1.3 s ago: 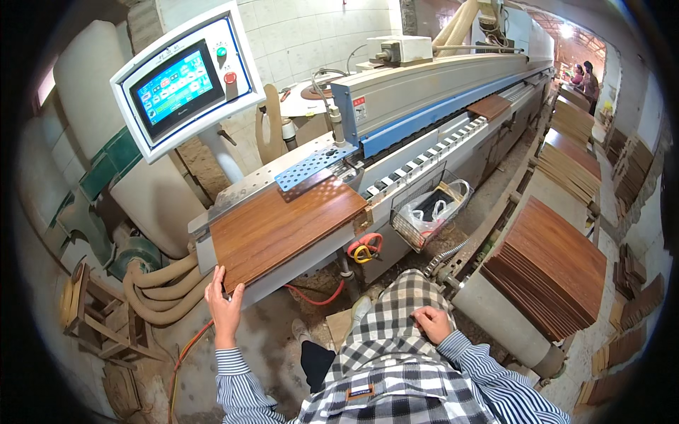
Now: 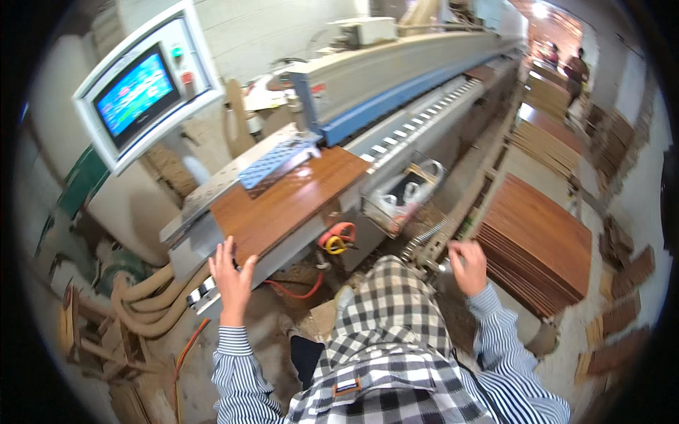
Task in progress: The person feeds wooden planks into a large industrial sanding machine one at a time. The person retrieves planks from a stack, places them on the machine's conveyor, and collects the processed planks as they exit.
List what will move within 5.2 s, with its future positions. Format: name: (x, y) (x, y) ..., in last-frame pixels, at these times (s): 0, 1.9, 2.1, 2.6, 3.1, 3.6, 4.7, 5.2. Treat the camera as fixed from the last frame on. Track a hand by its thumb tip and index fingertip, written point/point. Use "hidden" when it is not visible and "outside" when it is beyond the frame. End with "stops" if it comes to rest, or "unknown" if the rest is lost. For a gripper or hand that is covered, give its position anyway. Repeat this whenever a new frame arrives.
brown wooden plank: (538, 233) (474, 231) (351, 235) (226, 242) (229, 235) (232, 234) (227, 248) (221, 237)
left hand: (253, 260)/(228, 239) (272, 288)/(249, 258) (303, 329)/(268, 291) (224, 300)/(198, 285) (219, 287)/(193, 274) (214, 290)/(191, 276) (210, 290)/(190, 276) (221, 286)/(198, 267)
right hand: (452, 253)/(452, 246) (507, 269)/(502, 264) (406, 249)/(400, 246) (325, 254)/(312, 248) (387, 306)/(394, 317) (409, 293)/(409, 305) (548, 337)/(510, 361) (426, 328)/(420, 327)

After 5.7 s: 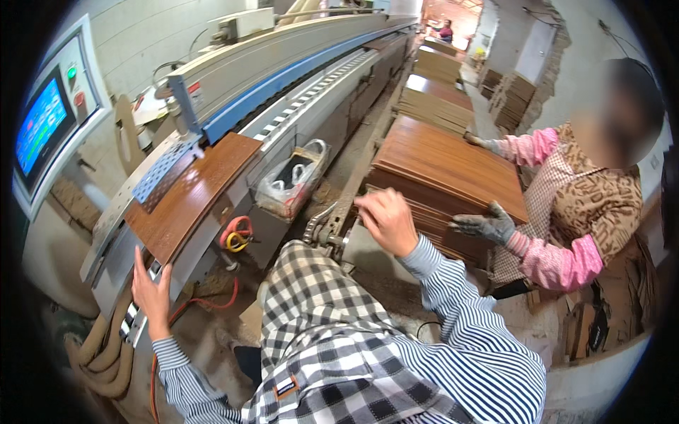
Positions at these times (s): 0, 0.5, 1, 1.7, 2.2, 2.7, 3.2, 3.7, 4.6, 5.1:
brown wooden plank: (195, 195) (238, 105) stops
brown wooden plank: (451, 164) (460, 166) (455, 172) (279, 210) (115, 268) (122, 248) (154, 239) (151, 220) (258, 96) (258, 96)
left hand: (167, 268)/(140, 247) (168, 274)/(150, 256) (168, 274)/(151, 256) (232, 319)/(186, 289) (159, 327)/(133, 317) (150, 312)/(119, 301) (133, 326)/(115, 313) (148, 307)/(124, 293) (168, 274)/(146, 255) (167, 274)/(149, 258)
right hand: (364, 213)/(361, 200) (405, 191)/(397, 177) (462, 196)/(454, 203) (346, 235)/(334, 231) (202, 247)/(193, 255) (320, 306)/(313, 292) (310, 304)/(304, 294) (314, 305)/(306, 294) (380, 174)/(376, 158) (444, 206)/(430, 215)

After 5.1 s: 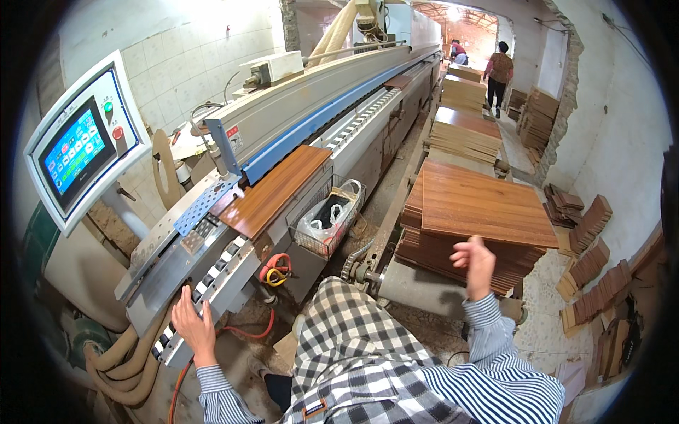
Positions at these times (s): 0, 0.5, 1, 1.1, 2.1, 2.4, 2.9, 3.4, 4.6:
brown wooden plank: (484, 206) (474, 208) (442, 218) (418, 219) (174, 277) (191, 273) (194, 270) (195, 260) (331, 103)
brown wooden plank: hidden hidden hidden (445, 204) (445, 204) (445, 204) (445, 204) (445, 204) (482, 207)
left hand: (203, 304)/(185, 288) (203, 305)/(186, 289) (210, 313)/(191, 294) (222, 319)/(199, 298) (174, 338)/(150, 327) (168, 344)/(147, 332) (166, 346)/(147, 334) (174, 339)/(151, 325) (203, 308)/(186, 291)
right hand: (471, 239)/(458, 249) (481, 233)/(474, 239) (476, 254)/(468, 254) (458, 258)/(448, 258) (364, 266)/(377, 364) (486, 273)/(455, 383) (497, 283)/(459, 383) (421, 280)/(413, 342) (455, 249)/(449, 249)

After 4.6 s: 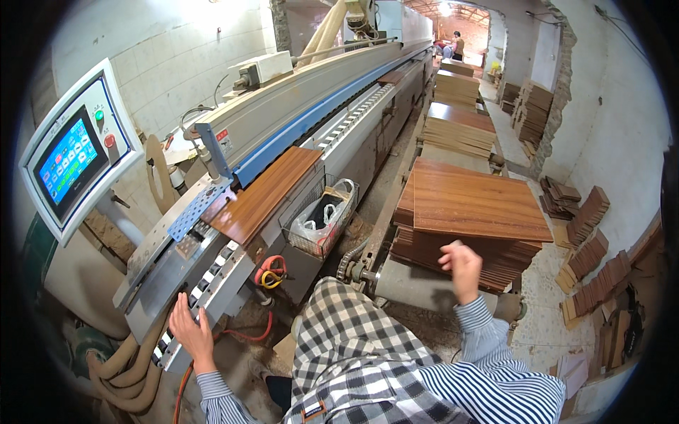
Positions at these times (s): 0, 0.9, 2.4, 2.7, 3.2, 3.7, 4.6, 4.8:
brown wooden plank: (477, 204) (422, 218) (152, 291) (150, 292) (144, 293) (251, 182) stops
left hand: (200, 312)/(182, 295) (219, 327)/(198, 310) (179, 347)/(154, 340) (173, 356)/(155, 347) (176, 348)/(156, 338) (198, 308)/(176, 294) (198, 311)/(184, 295) (200, 310)/(185, 293)
right hand: (451, 247)/(444, 247) (463, 251)/(457, 247) (340, 335)/(335, 327) (340, 335)/(335, 327) (341, 335)/(336, 327) (349, 309)/(341, 298) (484, 229)/(467, 239) (477, 231)/(466, 239)

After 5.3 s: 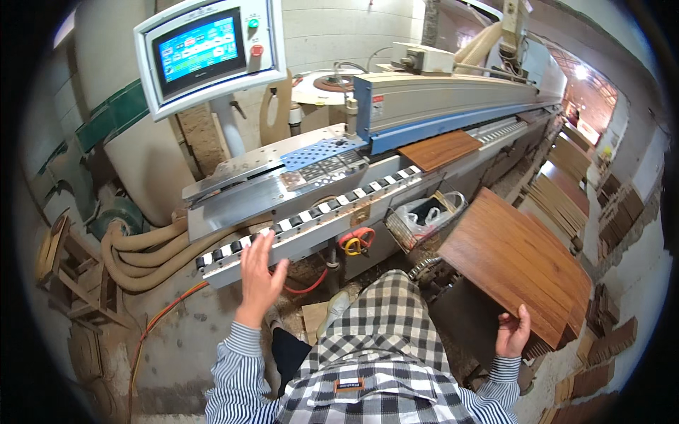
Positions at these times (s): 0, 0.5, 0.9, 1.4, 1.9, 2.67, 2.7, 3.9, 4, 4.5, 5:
brown wooden plank: (511, 263) (297, 241) (259, 208) (275, 204) (291, 202) (334, 189) (432, 151) stops
brown wooden plank: (575, 278) (575, 278) (575, 278) (575, 278) (575, 278) (575, 278) (575, 278) (528, 273) (528, 272) (365, 239) (273, 205)
left hand: (285, 263)/(271, 233) (272, 309)/(245, 283) (230, 263)/(209, 243) (225, 264)/(200, 241) (212, 270)/(197, 250) (252, 251)/(240, 225) (256, 249)/(244, 224) (274, 243)/(260, 223) (275, 245)/(261, 223) (313, 315)/(287, 275) (242, 259)/(219, 239)
right hand: (525, 308)/(522, 302) (347, 251)/(336, 253) (361, 273)/(356, 277) (385, 327)/(385, 312) (385, 327)/(385, 312) (491, 253)/(495, 234) (494, 251)/(499, 231) (545, 309)/(538, 305) (542, 309)/(538, 307) (402, 268)/(397, 265) (371, 266)/(353, 289)

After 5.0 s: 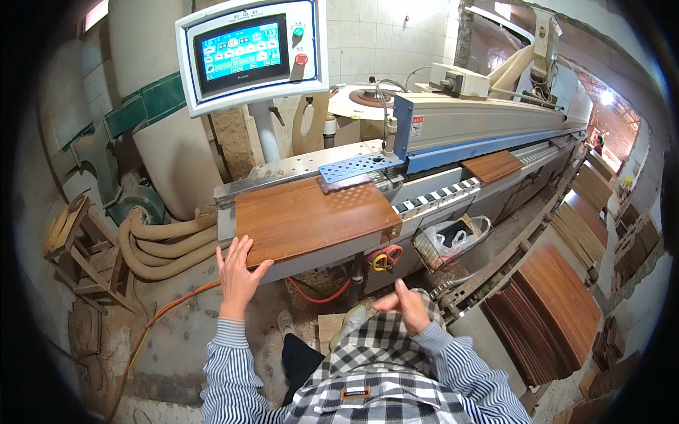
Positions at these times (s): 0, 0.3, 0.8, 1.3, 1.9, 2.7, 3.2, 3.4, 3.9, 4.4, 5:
brown wooden plank: (314, 215) (319, 214) (327, 214) (330, 215) (350, 211) (444, 187) stops
brown wooden plank: (563, 291) (563, 291) (563, 291) (563, 291) (563, 291) (562, 296) (542, 301) (542, 302) (429, 258) (316, 221) (316, 216)
left hand: (271, 263)/(249, 242) (273, 260)/(244, 235) (256, 265)/(238, 242) (248, 265)/(238, 244) (269, 261)/(254, 236) (314, 247)/(300, 226) (310, 247)/(299, 227) (310, 249)/(299, 228) (347, 315)/(331, 272) (265, 270)/(248, 251) (264, 262)/(240, 240)
right hand: (398, 283)/(377, 304) (401, 350)/(405, 334) (401, 346)/(402, 334) (402, 346)/(402, 334) (463, 309)/(466, 295) (515, 322)/(515, 317) (544, 328)/(533, 324) (557, 336)/(552, 333) (461, 294)/(456, 289) (373, 258)/(358, 251) (401, 348)/(403, 333)

